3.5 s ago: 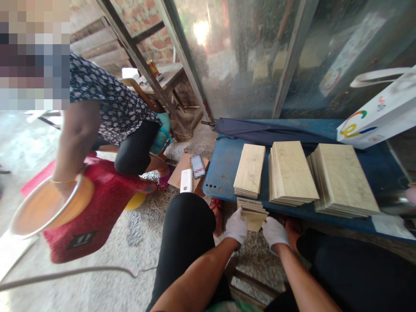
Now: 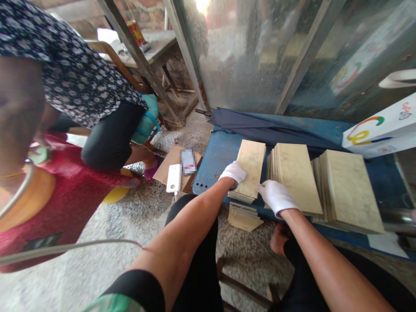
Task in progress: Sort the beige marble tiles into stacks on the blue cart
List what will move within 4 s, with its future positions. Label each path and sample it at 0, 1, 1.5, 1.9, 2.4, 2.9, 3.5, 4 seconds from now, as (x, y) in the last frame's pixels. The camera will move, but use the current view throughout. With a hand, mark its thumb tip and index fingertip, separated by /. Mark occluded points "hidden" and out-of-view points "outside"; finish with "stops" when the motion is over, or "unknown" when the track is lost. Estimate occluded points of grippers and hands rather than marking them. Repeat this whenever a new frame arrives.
beige marble tile: (244, 221) (244, 222) (242, 223) (250, 197) (251, 167) stops
left hand: (246, 171)/(241, 168) (243, 168)/(237, 163) (242, 172)/(240, 168) (237, 156)/(242, 171) (245, 148)/(245, 161) (246, 160)/(244, 165) (244, 161)/(241, 166) (246, 157)/(241, 161)
right hand: (256, 184)/(260, 192) (258, 229)/(263, 232) (246, 223)/(248, 226) (271, 174)/(270, 182) (262, 158)/(258, 161) (258, 168)/(257, 173) (257, 170)/(257, 174) (257, 171)/(261, 183)

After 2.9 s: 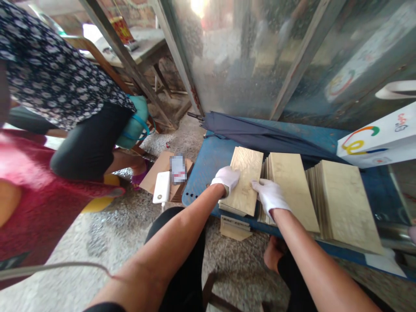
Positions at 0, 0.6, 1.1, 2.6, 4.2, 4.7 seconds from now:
beige marble tile: (235, 231) (235, 231) (235, 231) (234, 239) (247, 184) (244, 179)
left hand: (239, 171)/(237, 175) (237, 172)/(233, 177) (238, 168)/(233, 171) (242, 174)/(235, 173) (245, 159)/(243, 169) (242, 168)/(239, 173)
right hand: (251, 180)/(250, 184) (250, 181)/(250, 185) (250, 184)/(255, 196) (246, 245)/(250, 251) unknown

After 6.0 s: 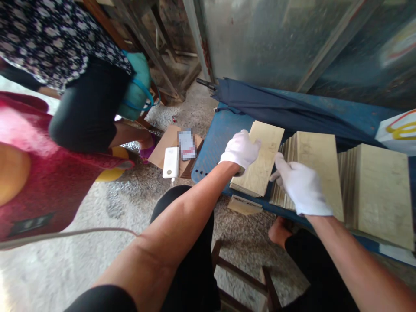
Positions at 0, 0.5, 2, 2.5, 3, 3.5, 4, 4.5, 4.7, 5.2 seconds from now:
beige marble tile: (244, 207) (244, 207) (242, 216) (241, 224) (269, 166) (261, 159) stops
left hand: (259, 142)/(247, 137) (255, 142)/(244, 138) (260, 146)/(249, 138) (261, 145)/(255, 150) (266, 145)/(261, 156) (257, 142)/(257, 148) (260, 145)/(252, 147) (264, 146)/(251, 146) (264, 145)/(252, 145) (261, 146)/(249, 143)

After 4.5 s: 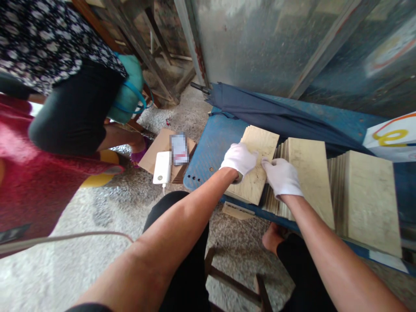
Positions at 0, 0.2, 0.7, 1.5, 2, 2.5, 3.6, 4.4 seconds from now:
beige marble tile: (237, 212) (237, 212) (237, 212) (237, 212) (237, 212) (237, 216) (274, 171) (260, 166)
left hand: (256, 152)/(244, 152) (256, 152)/(245, 151) (253, 152)/(242, 149) (254, 156)/(244, 153) (245, 155)/(236, 151) (246, 155)/(237, 151) (260, 152)/(256, 165) (251, 151)/(250, 157)
right hand: (263, 160)/(265, 169) (263, 159)/(267, 168) (264, 160)/(270, 169) (258, 169)/(270, 183) (248, 221)/(258, 225) (246, 231)/(254, 235) (323, 128)/(304, 151) (270, 159)/(269, 159)

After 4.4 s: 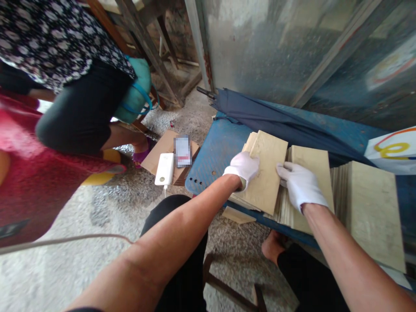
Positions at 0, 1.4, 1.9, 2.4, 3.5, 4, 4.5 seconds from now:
beige marble tile: (263, 172) (257, 168) (254, 158) (249, 145) stops
beige marble tile: (238, 216) (238, 216) (238, 216) (238, 216) (266, 191) (277, 163) (268, 169)
left hand: (255, 157)/(254, 163) (254, 163)/(242, 165) unknown
right hand: (274, 166)/(272, 166) (270, 165)/(271, 171) (272, 165)/(279, 176) (250, 224)/(255, 224) unknown

